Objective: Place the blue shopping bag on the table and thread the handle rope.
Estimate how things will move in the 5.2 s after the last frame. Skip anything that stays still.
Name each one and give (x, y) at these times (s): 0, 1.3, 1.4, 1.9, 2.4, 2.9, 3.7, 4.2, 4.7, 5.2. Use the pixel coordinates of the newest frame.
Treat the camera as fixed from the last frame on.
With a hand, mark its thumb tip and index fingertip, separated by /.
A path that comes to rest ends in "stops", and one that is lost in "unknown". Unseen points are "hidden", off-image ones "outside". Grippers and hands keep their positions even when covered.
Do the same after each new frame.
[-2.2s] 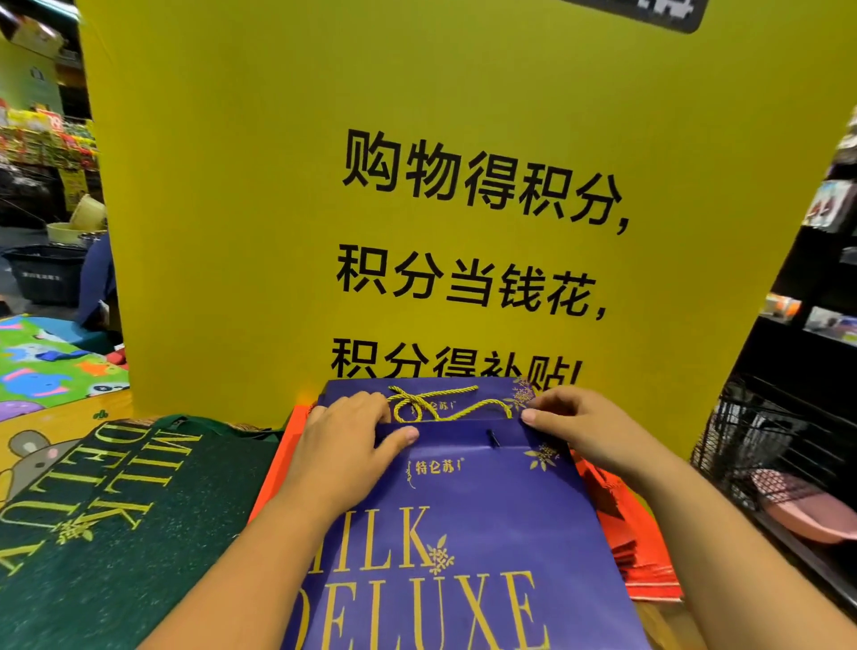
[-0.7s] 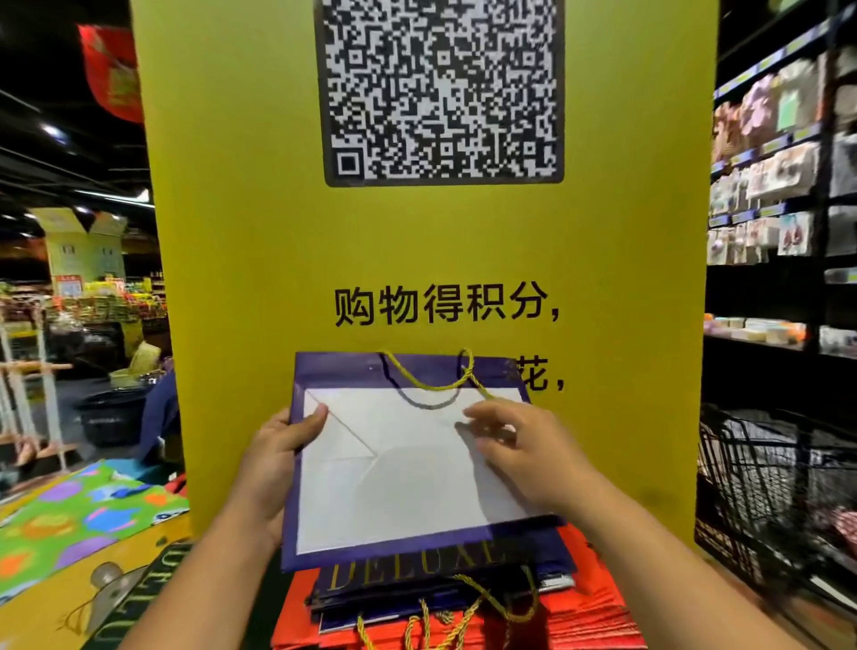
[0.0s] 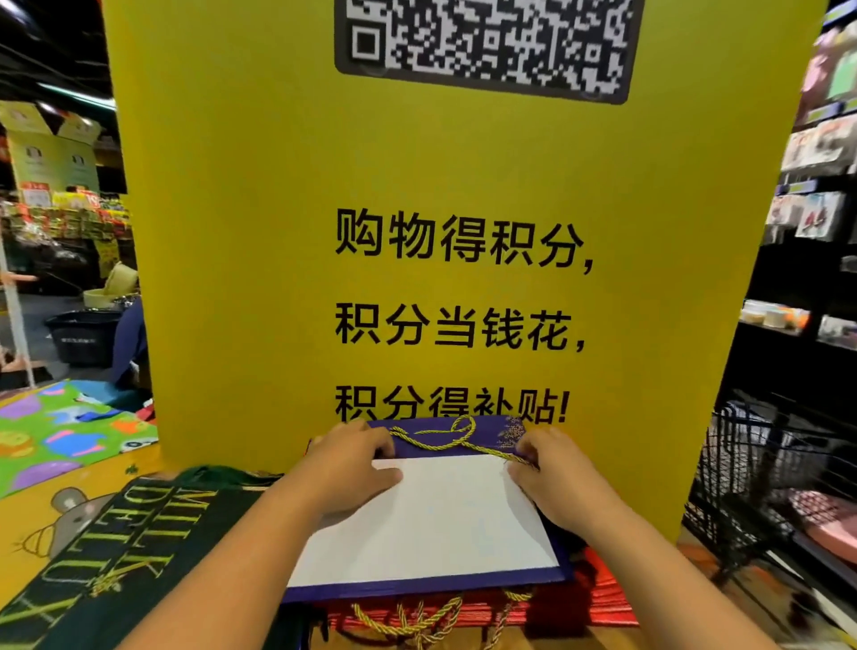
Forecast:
blue paper shopping bag: (426, 509) (431, 520) (431, 514) (443, 517) (448, 528) (446, 516) (453, 519) (448, 521) (445, 521) (430, 522)
gold twisted handle rope: (449, 437) (470, 379) (468, 397) (400, 512) (390, 506) (393, 498) (386, 503) (392, 513) (394, 498) (415, 445)
left hand: (398, 467)/(394, 453) (403, 473)/(389, 428) (405, 474)/(375, 428) (358, 460)/(344, 425) (356, 465)/(347, 435) (349, 463)/(347, 439) (367, 457)/(350, 447) (366, 457)/(347, 460) (362, 453)/(349, 452) (359, 454)/(350, 433)
right hand: (513, 462)/(515, 461) (494, 282)/(469, 285) (441, 323)/(426, 334) (393, 452)/(393, 453) (381, 445)/(377, 445) (380, 440)/(380, 441) (370, 452)/(376, 440) (379, 435)/(368, 435) (390, 411)/(390, 417) (454, 368)/(457, 351)

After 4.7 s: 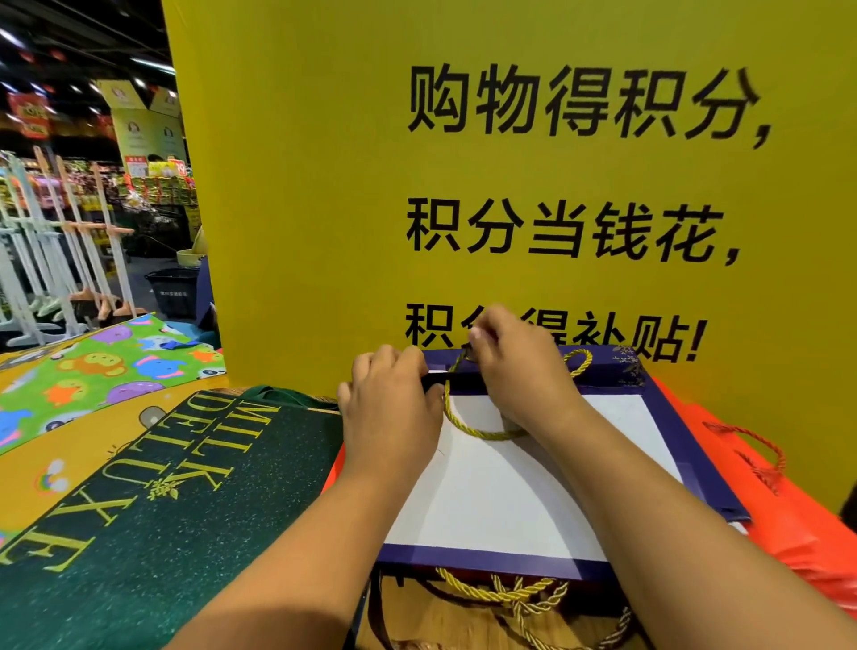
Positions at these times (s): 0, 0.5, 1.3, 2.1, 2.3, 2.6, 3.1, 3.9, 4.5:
blue paper shopping bag: (542, 462) (522, 462) (523, 463) (545, 450) (550, 446) (545, 435) (555, 436) (550, 447) (599, 440)
gold twisted handle rope: (475, 433) (503, 373) (495, 373) (561, 319) (590, 270) (616, 351) stops
left hand: (439, 376)/(423, 373) (434, 378)/(423, 355) (468, 392)/(441, 360) (506, 391)/(473, 346) (541, 453)/(479, 346) (524, 435)/(463, 366) (493, 412)/(496, 381) (542, 466)/(496, 395) (515, 405)/(466, 418)
right hand: (473, 327)/(473, 336) (560, 272)/(564, 251) (496, 319)/(490, 330) (633, 261)/(650, 290) (605, 262)/(585, 268) (578, 401)/(565, 340) (637, 411)/(623, 374) (597, 448)/(600, 392) (706, 437)/(748, 426)

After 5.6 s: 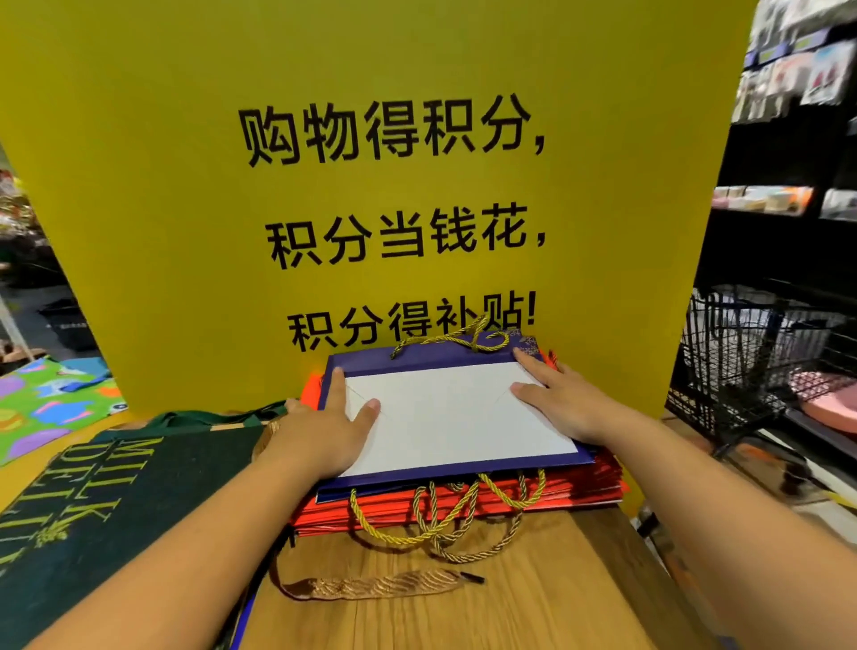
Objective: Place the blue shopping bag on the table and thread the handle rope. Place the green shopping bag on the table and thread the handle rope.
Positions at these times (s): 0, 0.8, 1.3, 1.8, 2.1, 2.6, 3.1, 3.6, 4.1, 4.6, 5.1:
blue paper shopping bag: (442, 413) (521, 388) stops
green Milk Deluxe shopping bag: (114, 523) (114, 523) (31, 604) outside outside (128, 348) (252, 349) (338, 477) (370, 511) (332, 493) (331, 520)
brown ribbon handle: hidden (250, 445) (250, 445) (250, 445) (250, 445) (250, 445) (250, 445) (250, 445) (307, 378) (280, 328) (249, 346)
left hand: (376, 400)/(336, 366) (95, 499)/(70, 507) outside outside outside outside (62, 409)/(90, 324) (254, 383)/(213, 309) (306, 386)/(308, 383) (273, 286)/(275, 300) (262, 284)/(252, 282)
right hand: (510, 382)/(511, 346) (296, 407)/(307, 406) outside/(151, 530) (107, 509)/(142, 387) (150, 436)/(237, 402) (328, 285)/(355, 255) (422, 162)/(421, 96) (416, 320)/(415, 291) (409, 381)/(421, 364) (415, 374)/(429, 358) (410, 386)/(418, 364)

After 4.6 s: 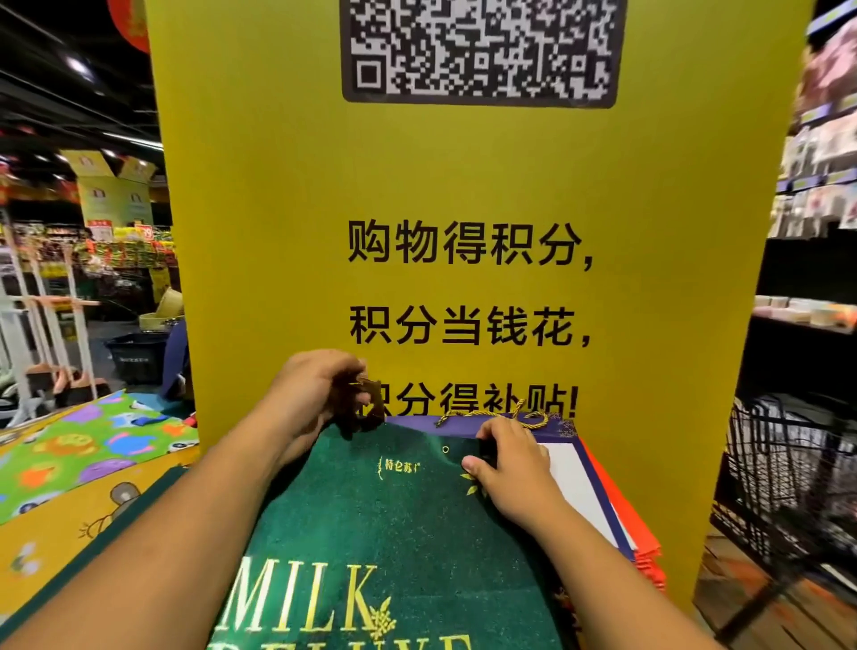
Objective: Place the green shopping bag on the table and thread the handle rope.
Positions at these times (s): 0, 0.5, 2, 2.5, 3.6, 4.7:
green Milk Deluxe shopping bag: (395, 556) (393, 578) (426, 600) (419, 603) stops
brown ribbon handle: (364, 399) (345, 414) (321, 501) (316, 505) (319, 503) (309, 511)
left hand: (364, 364)/(364, 376) (362, 364)/(355, 362) (426, 462)/(429, 462) (432, 462)/(429, 463) (435, 466)/(426, 469) (439, 462)/(429, 473)
right hand: (464, 453)/(478, 439) (458, 464)/(467, 444) (457, 468)/(459, 442) stops

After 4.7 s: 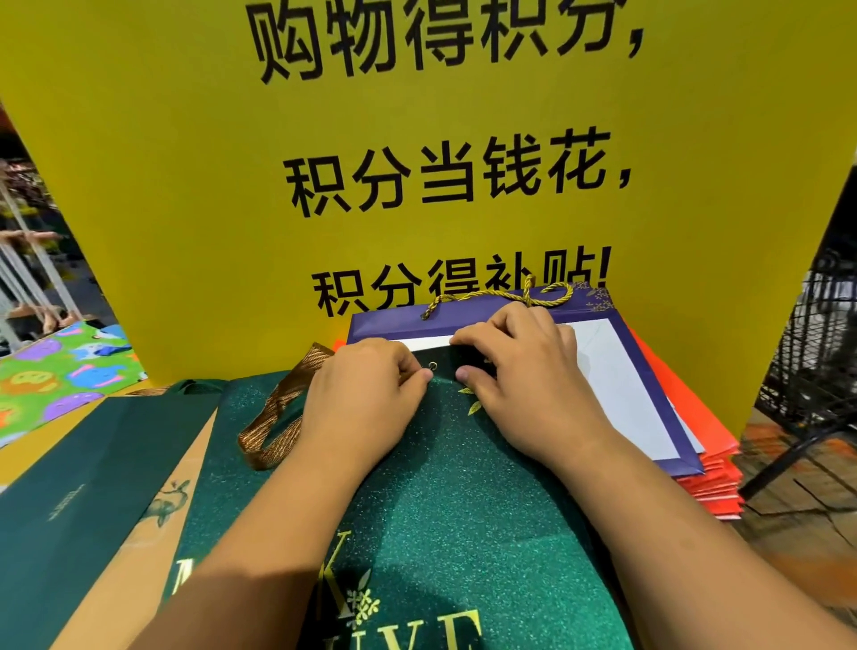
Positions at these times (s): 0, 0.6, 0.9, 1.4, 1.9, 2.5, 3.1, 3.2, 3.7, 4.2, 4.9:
green Milk Deluxe shopping bag: (415, 523) (413, 519) (415, 516) (414, 494) (406, 508) (407, 506) (400, 494) (398, 494) (402, 486) (424, 453) (182, 247)
brown ribbon handle: (261, 436) (265, 437) (265, 438) (261, 454) (264, 455) (546, 274) (402, 354) (390, 355) (269, 303) (358, 288) outside
left hand: (429, 359)/(417, 373) (441, 356)/(422, 367) (445, 365)/(413, 374) (444, 388)/(401, 386) (444, 375)/(401, 369) (448, 362)/(405, 357) (365, 310)/(368, 369) (338, 300)/(350, 358) (124, 272)/(156, 336) (337, 271)/(334, 290) outside
right hand: (459, 366)/(457, 338) (461, 375)/(457, 346) (463, 372)/(457, 352) (454, 344)/(440, 340) (431, 348)/(429, 355) (666, 193)/(656, 183) (467, 361)/(488, 333) (466, 366)/(482, 335) (472, 360)/(489, 344) (472, 274)/(483, 284) outside

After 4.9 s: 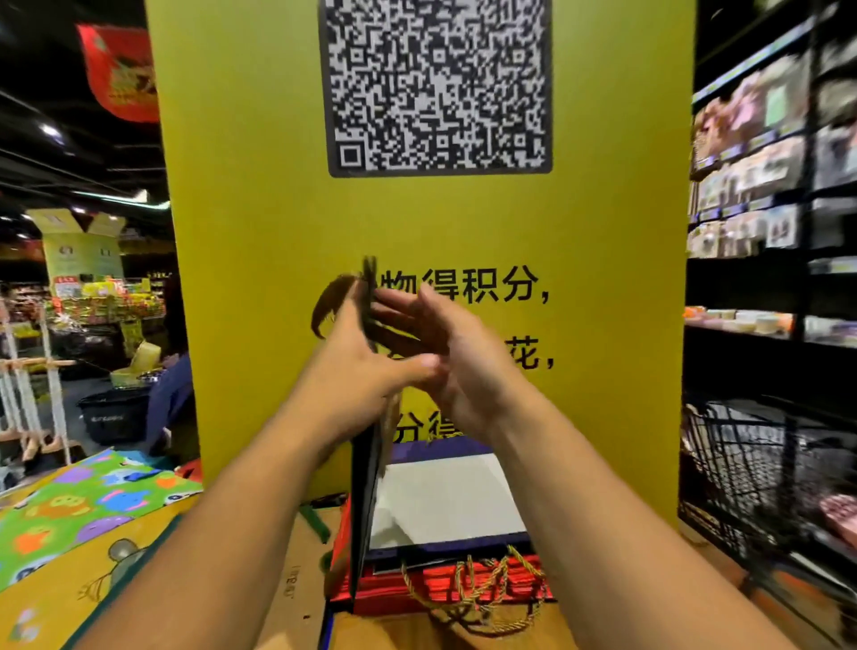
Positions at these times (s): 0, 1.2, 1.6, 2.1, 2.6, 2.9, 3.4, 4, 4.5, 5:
green Milk Deluxe shopping bag: (368, 429) (463, 534) (470, 542) (472, 541) (463, 540) (467, 542) (466, 541) (466, 543) (461, 547) (464, 540)
brown ribbon handle: hidden (490, 431) (470, 358) (463, 383) (466, 515) (464, 527) (463, 527) (468, 526) (462, 523) (463, 536)
left hand: (448, 357)/(400, 300) (423, 476)/(400, 457) (429, 486)/(394, 468) (429, 488)/(383, 448) (414, 470)/(387, 444) (396, 461)/(385, 446) (388, 459)/(384, 450) (389, 458)/(384, 449) (389, 459)/(385, 449) (407, 459)/(386, 451)
right hand: (421, 292)/(380, 302) (499, 422)/(504, 416) (484, 317)/(457, 310) (435, 318)/(432, 333) (413, 433)/(403, 442) (409, 448)/(415, 460) (406, 461)/(418, 473) (413, 455)/(421, 469) (401, 464)/(405, 458) (414, 454)/(410, 464)

